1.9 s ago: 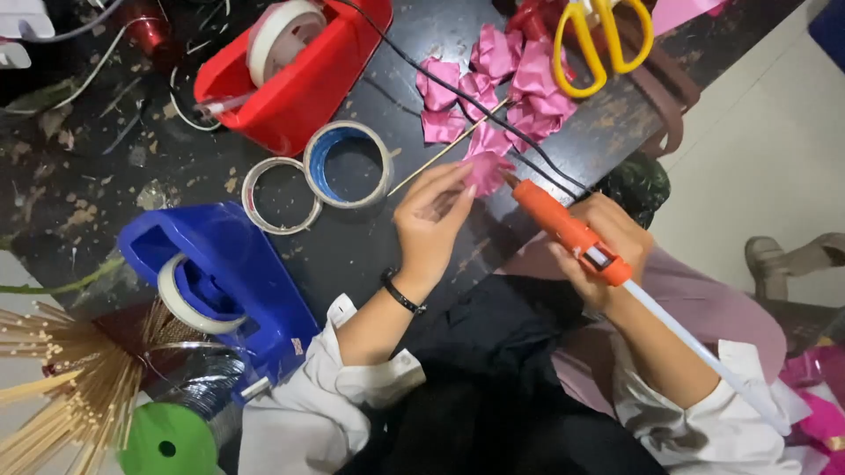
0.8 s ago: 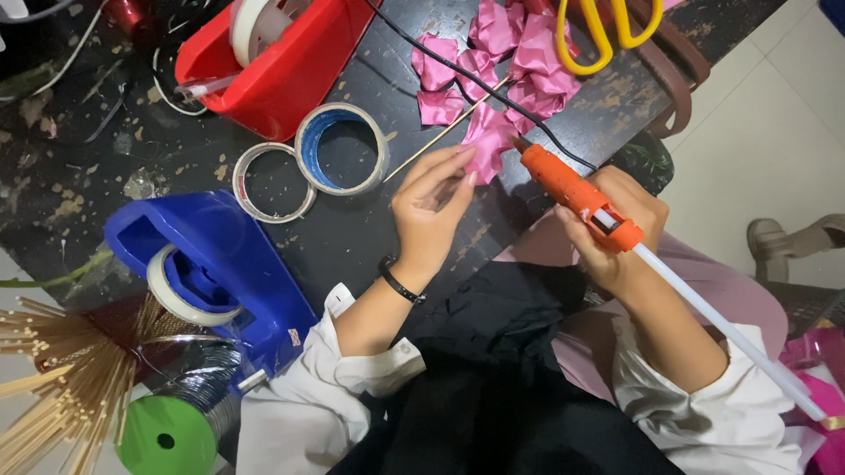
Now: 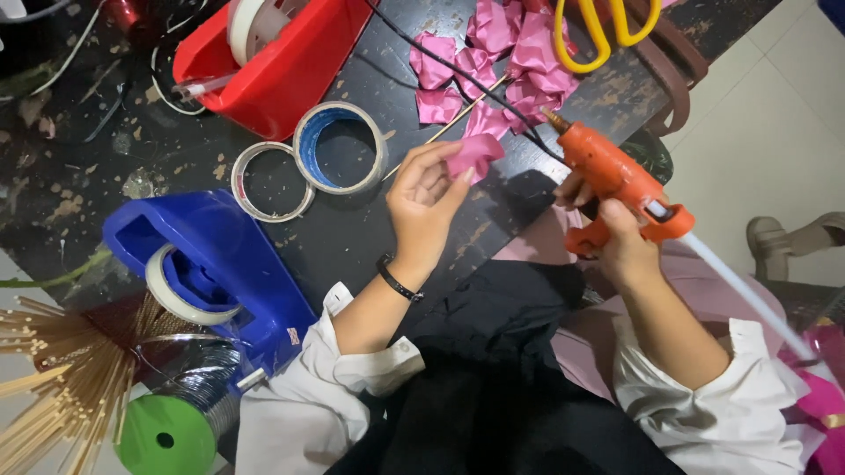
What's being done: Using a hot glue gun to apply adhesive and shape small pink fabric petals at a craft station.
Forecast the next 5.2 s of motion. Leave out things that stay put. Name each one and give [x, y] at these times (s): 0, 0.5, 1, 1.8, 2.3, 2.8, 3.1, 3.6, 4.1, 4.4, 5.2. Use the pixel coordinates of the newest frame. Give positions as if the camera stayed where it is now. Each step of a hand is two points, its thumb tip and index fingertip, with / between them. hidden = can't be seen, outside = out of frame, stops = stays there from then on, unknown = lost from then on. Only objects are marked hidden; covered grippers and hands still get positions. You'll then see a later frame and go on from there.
orange hot glue gun: [617, 179] [587, 149] [572, 154] [568, 150] [559, 148] [567, 144] [568, 143] [562, 148] [567, 148] stops
pink fabric petal: [475, 156] [502, 187] [498, 185] [506, 190] [509, 196] [504, 191] [508, 197] [499, 192] [508, 193] stops
left hand: [472, 175]/[461, 149] [509, 198]/[498, 165] [504, 193]/[500, 159] [498, 195]/[514, 168] [504, 191]/[496, 171] [495, 184]/[479, 170] [505, 192]/[488, 174] [504, 193]/[487, 164] [490, 183]/[486, 162] [496, 183]/[486, 160] [512, 191]/[499, 164]
right hand: [603, 201]/[578, 200] [521, 177]/[547, 171] [505, 204]/[539, 177] [500, 192]/[527, 179] [499, 204]/[523, 185] [505, 189]/[529, 175] [502, 181]/[529, 175] [493, 185]/[521, 178] [511, 179]/[536, 179] [518, 165]/[530, 168] [518, 200]/[538, 178]

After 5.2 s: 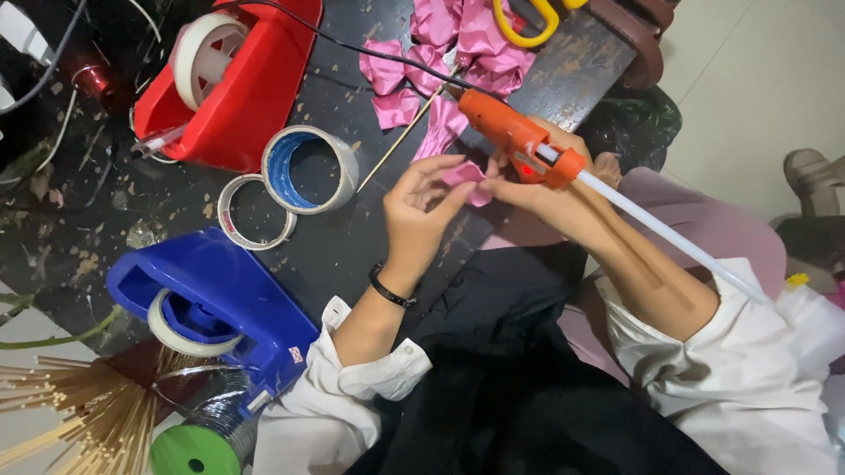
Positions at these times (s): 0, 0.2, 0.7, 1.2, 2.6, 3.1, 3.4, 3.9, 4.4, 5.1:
orange hot glue gun: [518, 136] [550, 114] [612, 93] [738, 57] [541, 151] [627, 102] [674, 78] [687, 60] [786, 30] [678, 44]
pink fabric petal: [467, 181] [457, 177] [447, 171] [459, 171] [471, 173] [531, 128] [556, 110] [561, 94] [636, 60] [557, 89]
left hand: [477, 183]/[459, 157] [460, 175]/[443, 152] [436, 172]/[424, 172] [445, 176]/[451, 166] [475, 188]/[447, 138] [456, 174]/[457, 168] [467, 180]/[459, 178] [481, 193]/[472, 223] [600, 182]/[614, 172] [486, 128]/[492, 153]
right hand: [480, 191]/[494, 166] [495, 138]/[502, 143] [653, 103]/[551, 122] [814, 77]/[664, 48] [492, 194]/[511, 173] [540, 138]/[565, 118] [578, 104]/[593, 96] [581, 102]/[592, 96] [663, 55]/[669, 46] [589, 94]/[593, 82]

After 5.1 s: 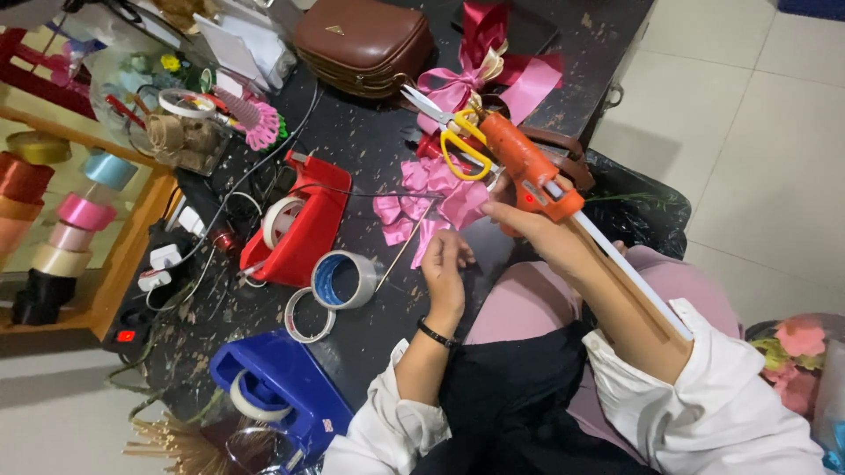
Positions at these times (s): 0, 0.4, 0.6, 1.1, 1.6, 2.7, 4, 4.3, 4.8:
orange hot glue gun: [528, 168] [479, 204] [485, 201] [492, 191] [491, 193] [487, 200] [482, 187] [489, 186] [490, 187]
pink fabric petal: [465, 203] [456, 241] [459, 239] [460, 228] [463, 232] [452, 230] [449, 223] stops
left hand: [452, 233]/[463, 250] [434, 235]/[448, 235] [448, 233]/[454, 240] [453, 231]/[454, 235] [453, 233]/[460, 239] [472, 235]/[464, 232] [451, 229]/[457, 237] [455, 229]/[459, 236] [455, 230]/[458, 228]
right hand: [481, 203]/[491, 195] [472, 243]/[467, 209] [474, 238]/[474, 212] [470, 234]/[480, 214] [480, 235]/[478, 202] [468, 234]/[472, 215] [450, 227]/[462, 210] [450, 232]/[464, 210] [452, 225]/[471, 203]

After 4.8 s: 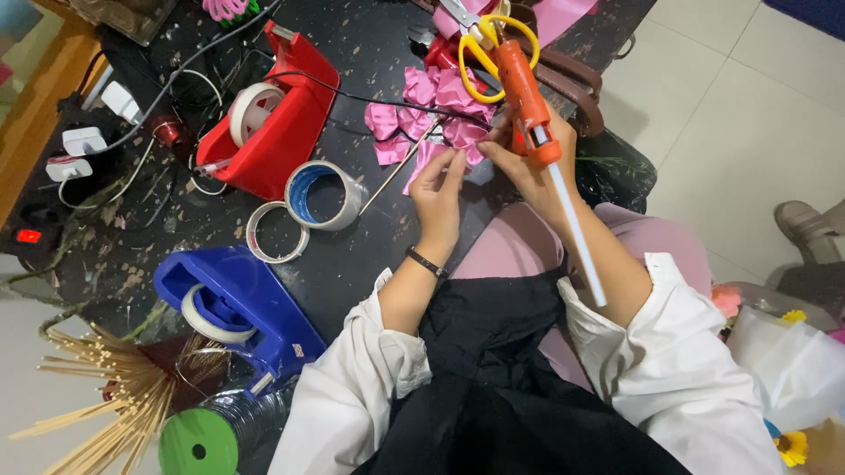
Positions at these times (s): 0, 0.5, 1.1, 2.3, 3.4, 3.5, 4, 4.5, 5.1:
orange hot glue gun: [526, 103] [524, 109] [507, 127] [496, 133] [619, 131] [624, 126] [520, 151] [521, 142] [528, 141]
pink fabric petal: [466, 137] [462, 135] [462, 129] [464, 132] [469, 157] [472, 158] [465, 139] stops
left hand: [464, 154]/[466, 152] [465, 154]/[461, 148] [463, 153]/[461, 139] [467, 151]/[459, 142] [471, 164]/[458, 154] [472, 166]/[464, 154] [472, 162]/[472, 158] [468, 162]/[466, 158] [484, 161]/[470, 153]
right hand: [473, 143]/[499, 120] [479, 140]/[500, 126] [469, 142]/[483, 134] [477, 153]/[492, 137] [598, 151]/[562, 116] [607, 149]/[563, 123] [489, 155]/[497, 150] [467, 155]/[494, 144] [481, 145]/[499, 141]

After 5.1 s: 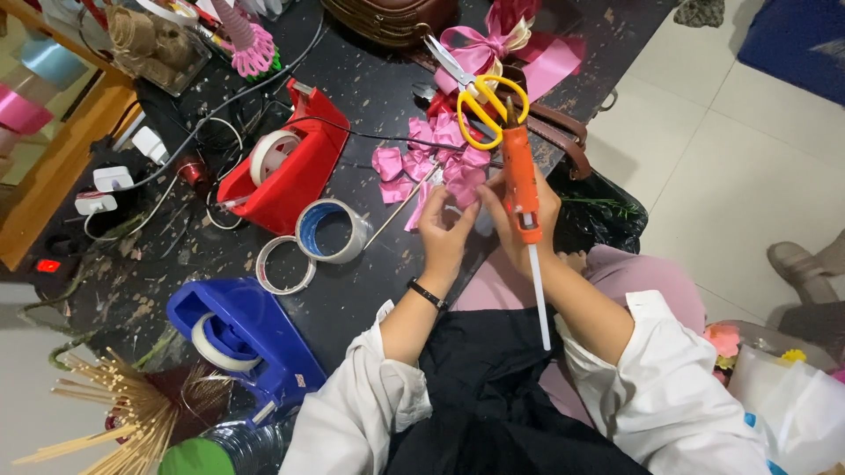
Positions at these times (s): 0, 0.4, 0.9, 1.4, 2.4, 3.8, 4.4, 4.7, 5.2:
left hand: [482, 200]/[469, 193] [461, 193]/[466, 196] [459, 191]/[462, 199] [467, 190]/[459, 190] [466, 191]/[459, 188] [476, 188]/[465, 189] [469, 193]/[467, 205] stops
right hand: [478, 186]/[494, 182] [478, 186]/[494, 181] [485, 182]/[491, 181] [479, 181]/[489, 184] [492, 181]/[505, 169] stops

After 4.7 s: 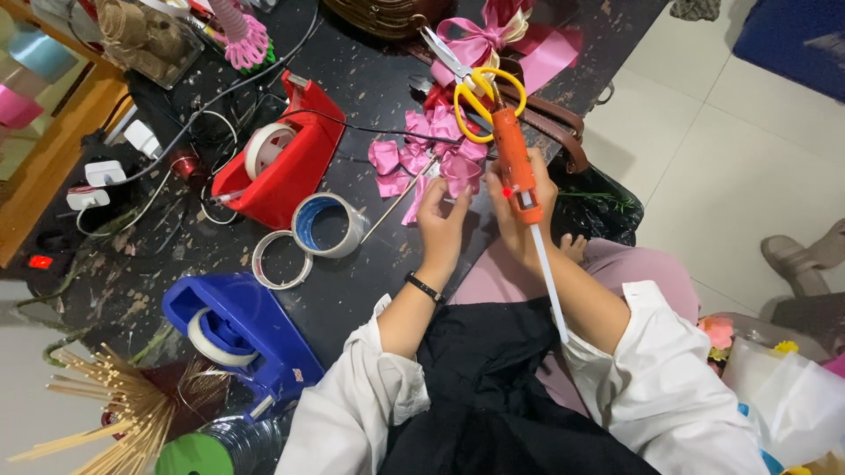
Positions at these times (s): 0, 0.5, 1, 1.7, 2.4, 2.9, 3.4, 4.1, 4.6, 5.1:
orange hot glue gun: [516, 165] [511, 167] [511, 168] [509, 166] [510, 165] [524, 165] [534, 169] [536, 167] [535, 164] [521, 165]
pink fabric petal: [459, 173] [459, 174] [459, 174] [459, 173] [459, 175] [468, 178] [474, 177] [476, 177] [479, 177] [471, 183]
left hand: [469, 186]/[464, 199] [464, 188]/[462, 200] [466, 188]/[463, 198] [472, 188]/[467, 196] [475, 189]/[469, 196] [481, 197]/[474, 184] [490, 209]/[489, 188] [490, 204]/[493, 206] [484, 198]/[490, 214] [444, 188]/[471, 197]
right hand: [491, 170]/[501, 160] [488, 174]/[498, 161] [489, 173]/[497, 162] [486, 174]/[498, 162] [474, 173]/[492, 156] [486, 167]/[504, 152] [492, 167]/[511, 157] [495, 167]/[516, 156] [497, 166]/[517, 152] [486, 175]/[501, 156]

